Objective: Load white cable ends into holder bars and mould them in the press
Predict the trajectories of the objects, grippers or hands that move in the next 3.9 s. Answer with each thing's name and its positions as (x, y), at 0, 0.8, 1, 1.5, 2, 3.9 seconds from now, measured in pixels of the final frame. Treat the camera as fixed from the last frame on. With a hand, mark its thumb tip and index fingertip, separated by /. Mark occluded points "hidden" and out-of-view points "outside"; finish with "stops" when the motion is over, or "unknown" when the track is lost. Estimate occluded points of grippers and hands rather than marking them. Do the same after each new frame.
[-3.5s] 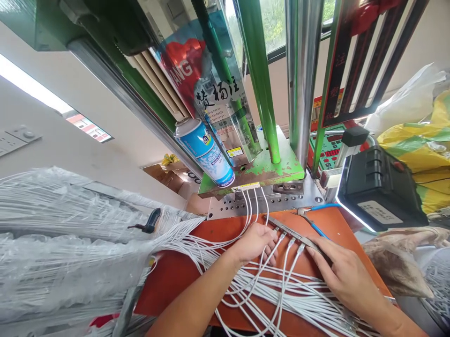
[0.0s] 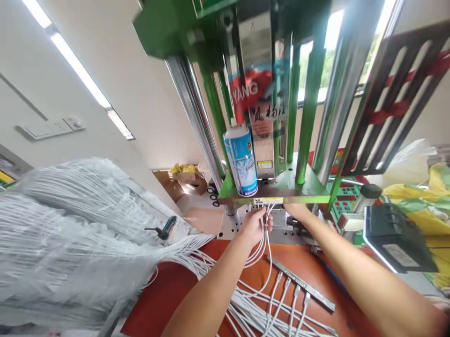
bunch of four white cables: (265, 220) (284, 271) (298, 286) (298, 296) (312, 314) hidden
bunch of four white cables: (288, 300) (288, 300) (288, 300) (288, 300) (288, 300) (269, 234)
left hand: (271, 206)/(270, 213) (278, 284)/(286, 302) (289, 299)/(292, 320) (265, 275)/(278, 285) (275, 287)/(291, 281) (266, 218)/(270, 210)

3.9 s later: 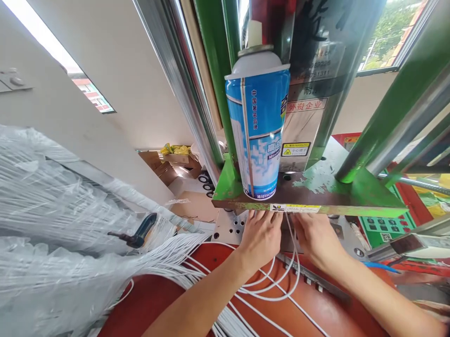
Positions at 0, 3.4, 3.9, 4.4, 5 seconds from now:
bunch of four white cables: hidden hidden outside outside (322, 330)
left hand: (279, 224)/(284, 212) (241, 313)/(235, 275) outside outside outside
right hand: (290, 223)/(280, 211) outside unknown

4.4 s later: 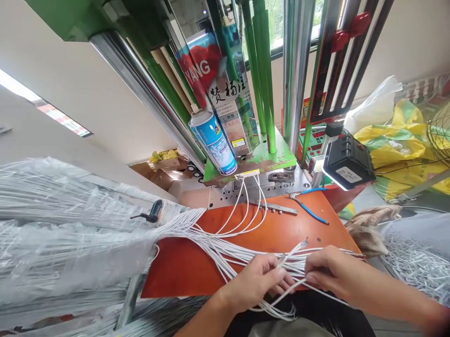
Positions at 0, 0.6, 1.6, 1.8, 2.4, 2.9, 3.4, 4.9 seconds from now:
metal holder bar: (276, 208) (277, 207) (285, 220) (285, 220) (286, 220) (285, 220) (285, 219) (285, 225)
bunch of four white cables: (291, 256) (274, 229) (279, 232) (280, 232) (279, 234) (277, 234) (275, 236) (273, 237)
left hand: (289, 270)/(288, 280) (280, 224)/(282, 235) (293, 229)/(289, 239) (292, 227)/(286, 240) (285, 223)/(278, 237) (277, 218)/(272, 230) (274, 220)/(266, 232) (267, 224)/(261, 234)

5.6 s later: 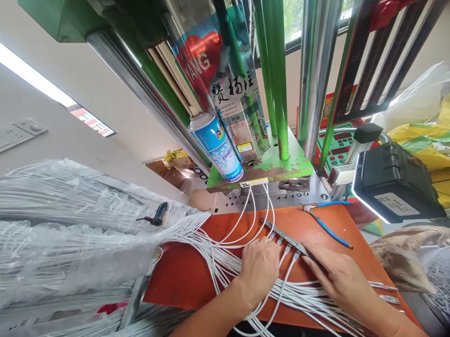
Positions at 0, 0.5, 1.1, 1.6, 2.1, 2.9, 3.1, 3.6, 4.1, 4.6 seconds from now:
bunch of four white cables: (259, 201) (259, 201) (259, 201) (257, 189) (251, 188) (267, 240) (275, 247) (277, 254) (288, 263) (292, 279)
bunch of four white cables: (283, 255) (281, 252) (279, 250) (279, 267) stops
left hand: (276, 250)/(275, 258) (277, 249)/(273, 254) (283, 250)/(278, 257) (270, 202)/(250, 184) (258, 181)/(256, 182) (264, 253)/(279, 269) (271, 264)/(285, 283) (268, 258)/(260, 276) (260, 246)/(279, 240) (264, 257)/(276, 251)
right hand: (307, 260)/(298, 250) (304, 257)/(298, 251) (305, 257)/(297, 247) (267, 166)/(271, 170) unknown

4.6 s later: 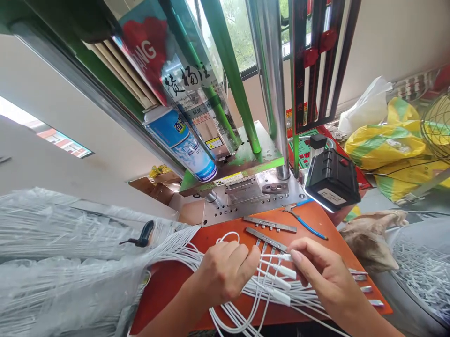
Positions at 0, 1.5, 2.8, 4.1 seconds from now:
bunch of four white cables: (274, 275) (273, 233) (195, 206) hidden
bunch of four white cables: (264, 259) (264, 259) (264, 259) (247, 206)
left hand: (248, 259)/(258, 251) (284, 241)/(289, 253) (223, 243)/(219, 227) (240, 196)/(243, 186)
right hand: (293, 252)/(290, 263) (294, 205)/(288, 212) (292, 254)/(287, 256) (245, 185)/(242, 183)

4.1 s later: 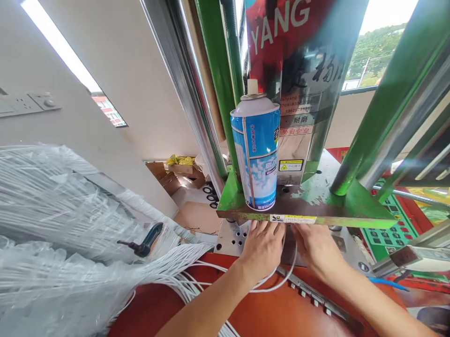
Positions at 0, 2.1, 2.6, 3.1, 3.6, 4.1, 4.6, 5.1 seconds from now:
metal holder bar: (320, 300) (320, 300) (320, 300) (320, 300) (314, 296) (324, 309) (322, 307) (328, 317)
bunch of four white cables: hidden hidden outside outside (318, 328) (324, 330) (323, 335) (318, 334)
left hand: (281, 235)/(287, 224) outside outside outside (332, 329)/outside (346, 336)/outside outside (333, 326)/outside

